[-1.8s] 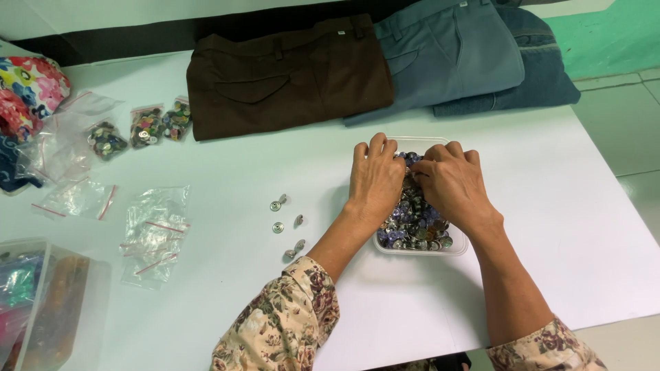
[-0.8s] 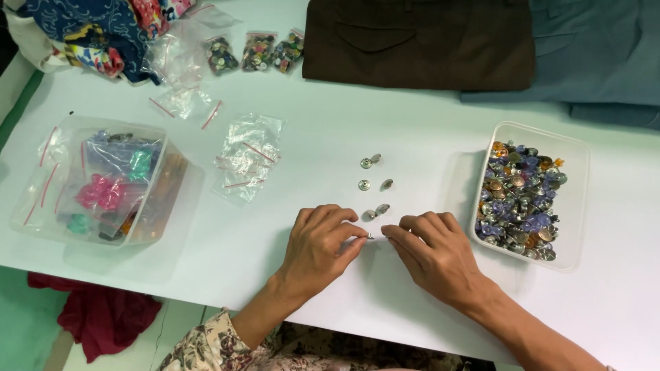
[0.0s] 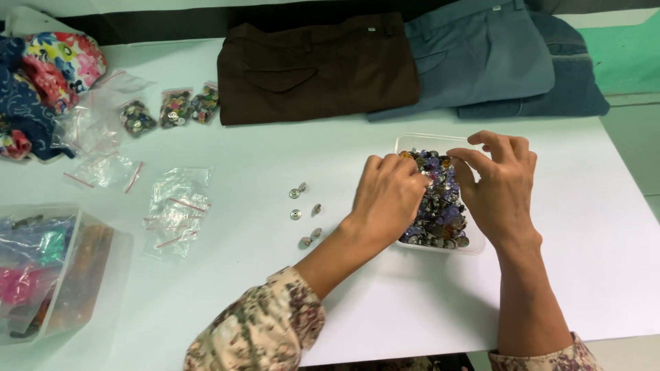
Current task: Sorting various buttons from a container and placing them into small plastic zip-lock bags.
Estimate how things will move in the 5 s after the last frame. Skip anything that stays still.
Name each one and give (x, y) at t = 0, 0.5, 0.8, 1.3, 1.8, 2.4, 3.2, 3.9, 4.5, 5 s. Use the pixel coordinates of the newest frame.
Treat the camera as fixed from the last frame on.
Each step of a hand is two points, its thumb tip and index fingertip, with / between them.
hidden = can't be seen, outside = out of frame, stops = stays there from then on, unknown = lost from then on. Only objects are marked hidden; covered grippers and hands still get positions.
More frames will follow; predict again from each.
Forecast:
silver metal button: hidden hidden hidden hidden hidden hidden (424, 178) (306, 300) stops
silver metal button: hidden hidden hidden (467, 160) (465, 161) (468, 160) (474, 145) (317, 297) stops
left hand: (419, 188)/(421, 188) (416, 162)/(418, 162) (417, 160)/(418, 162) (446, 168)/(444, 168) (449, 167)/(445, 170) (456, 174)/(455, 166) (419, 180)/(421, 176) (295, 308)/(298, 295) (186, 242)/(186, 234) (127, 232)/(121, 216)
right hand: (460, 160)/(454, 157) (450, 188)/(447, 177) (447, 189)/(445, 181) (473, 158)/(478, 163) (472, 156)/(474, 163) (475, 157)/(478, 162) (481, 141)/(482, 144) (312, 301)/(310, 290) (230, 251)/(229, 246) (170, 227)/(165, 202)

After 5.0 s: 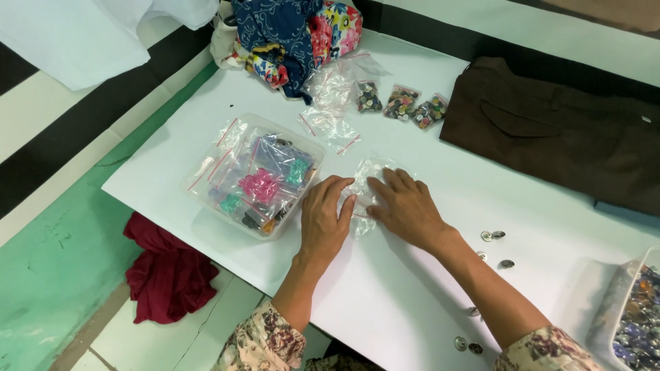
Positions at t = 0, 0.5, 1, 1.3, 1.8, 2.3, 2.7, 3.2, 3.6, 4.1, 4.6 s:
small clear zip-lock bag with red seal: (369, 203) (373, 229) (452, 245) (520, 249) (518, 263) (506, 259) (506, 262) (506, 267) (501, 271) (491, 261) (491, 255)
left hand: (353, 196)/(353, 180) (352, 197)/(354, 186) (446, 270)/(448, 253) (518, 260)/(512, 253) (510, 265)/(506, 258) (504, 252)/(498, 256) (502, 252)/(500, 257) (534, 288)/(533, 242) (523, 296)/(526, 251) (514, 288)/(512, 245) (514, 279)/(503, 238)
right hand: (369, 207)/(370, 183) (385, 241)/(378, 227) (449, 254)/(453, 232) (523, 264)/(537, 235) (537, 275)/(553, 258) (518, 273)/(527, 260) (519, 281)/(527, 263) (519, 278)/(514, 275) (511, 280)/(510, 280) (537, 273)/(531, 259) (495, 362)/(494, 335)

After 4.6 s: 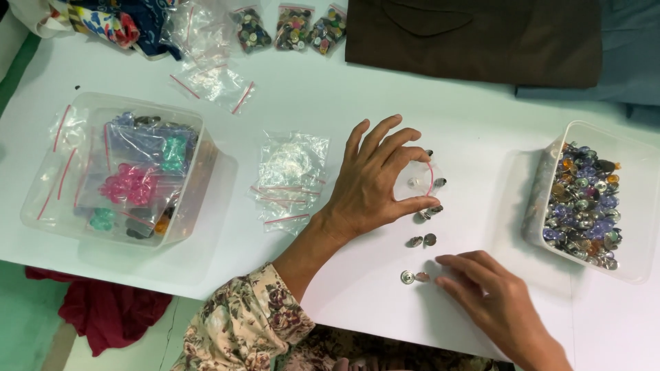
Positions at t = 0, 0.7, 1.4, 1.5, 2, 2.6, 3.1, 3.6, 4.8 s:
small clear zip-lock bag with red seal: (416, 180) (420, 190) (426, 205) (425, 198) (419, 188) (418, 191) (415, 185) (399, 163) (398, 166)
left hand: (440, 202)/(421, 160) (436, 219)/(426, 172) (441, 242)/(442, 191) (439, 235)/(437, 185) (436, 221)/(428, 171) (438, 225)/(432, 175) (433, 218)/(428, 169) (419, 193)/(407, 146) (420, 196)/(409, 150)
right hand: (440, 286)/(436, 259) (389, 291)/(383, 282) (470, 219)/(467, 204) (478, 226)/(474, 210) (381, 265)/(376, 255) (438, 256)/(430, 244) (465, 197)/(461, 185) (396, 236)/(393, 226) (458, 171)/(455, 163)

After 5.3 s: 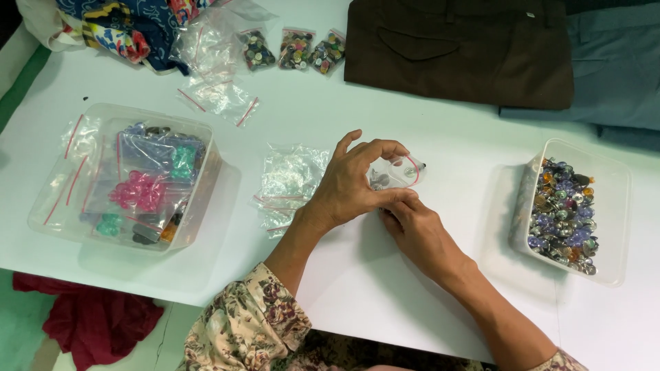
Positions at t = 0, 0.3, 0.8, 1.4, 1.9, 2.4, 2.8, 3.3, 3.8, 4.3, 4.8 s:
small clear zip-lock bag with red seal: (394, 173) (395, 174) (399, 182) (391, 171) (391, 174) (397, 178) (420, 192) (423, 204) (447, 196) (453, 195) (454, 197)
left hand: (413, 197)/(405, 154) (415, 199)/(405, 154) (420, 207)/(411, 164) (411, 196)/(402, 153) (412, 198)/(402, 155) (419, 204)/(409, 161) (430, 200)/(434, 172) (424, 178)/(439, 179) (432, 223)/(439, 187) (437, 217)/(437, 190) (444, 215)/(436, 206)
right hand: (383, 213)/(381, 208) (387, 216)/(383, 208) (441, 183)/(440, 173) (427, 166)/(429, 152) (412, 182)/(410, 178) (429, 170)/(425, 151) (444, 183)/(441, 162) (425, 221)/(425, 209) (457, 202)/(455, 197) (437, 216)/(441, 204) (454, 204)/(450, 208)

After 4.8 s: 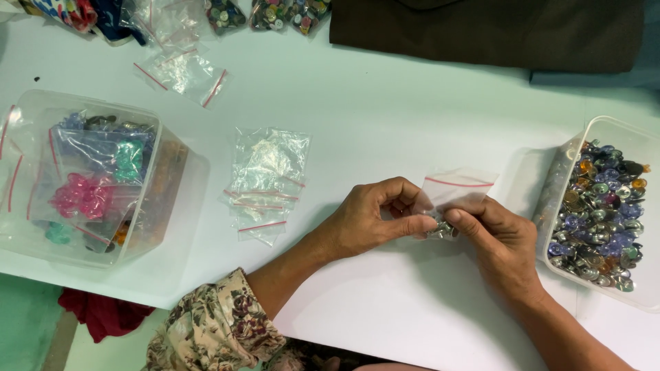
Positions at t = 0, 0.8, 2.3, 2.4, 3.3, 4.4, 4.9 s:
small clear zip-lock bag with red seal: (452, 203) (446, 195) (451, 200) (454, 209) (444, 203) (436, 214) (431, 209)
left hand: (434, 231)/(427, 216) (429, 223)/(425, 215) (431, 218)/(432, 210) (433, 218)/(434, 210) (427, 216)/(435, 192) (428, 216)/(425, 215) (424, 210)/(413, 210)
right hand: (452, 210)/(448, 214) (444, 220)/(444, 221) (424, 232)/(425, 218) (427, 230)/(427, 220) (436, 212)/(438, 209) (441, 212)/(445, 211) (427, 229)/(432, 220)

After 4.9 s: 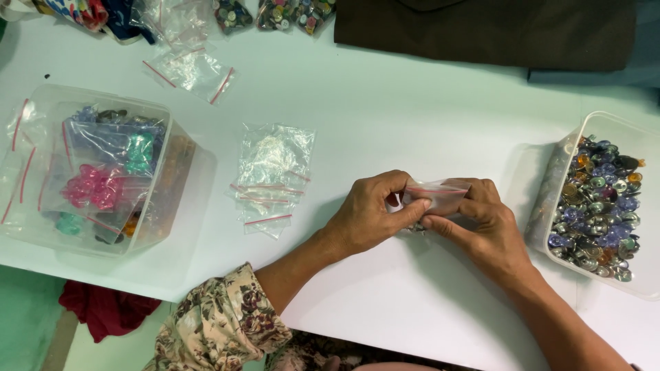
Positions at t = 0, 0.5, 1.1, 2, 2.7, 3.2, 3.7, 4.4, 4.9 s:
small clear zip-lock bag with red seal: (431, 203) (441, 200) (437, 201) (439, 211) (441, 213) (444, 212) (436, 211) (440, 204) (435, 200)
left hand: (424, 203)/(414, 204) (430, 214)/(427, 201) (427, 213)/(428, 206) (430, 210)/(427, 208) (432, 206)/(427, 201) (434, 211)/(430, 203) (424, 195)/(425, 189) (431, 203)/(429, 196) (424, 196)/(423, 190)
right hand: (427, 223)/(432, 214) (430, 219)/(439, 217) (431, 208)/(435, 205) (456, 211)/(457, 187) (458, 212)/(461, 200) (449, 217)/(455, 192) (415, 229)/(418, 222) (425, 226)/(424, 217) (426, 223)/(427, 225)

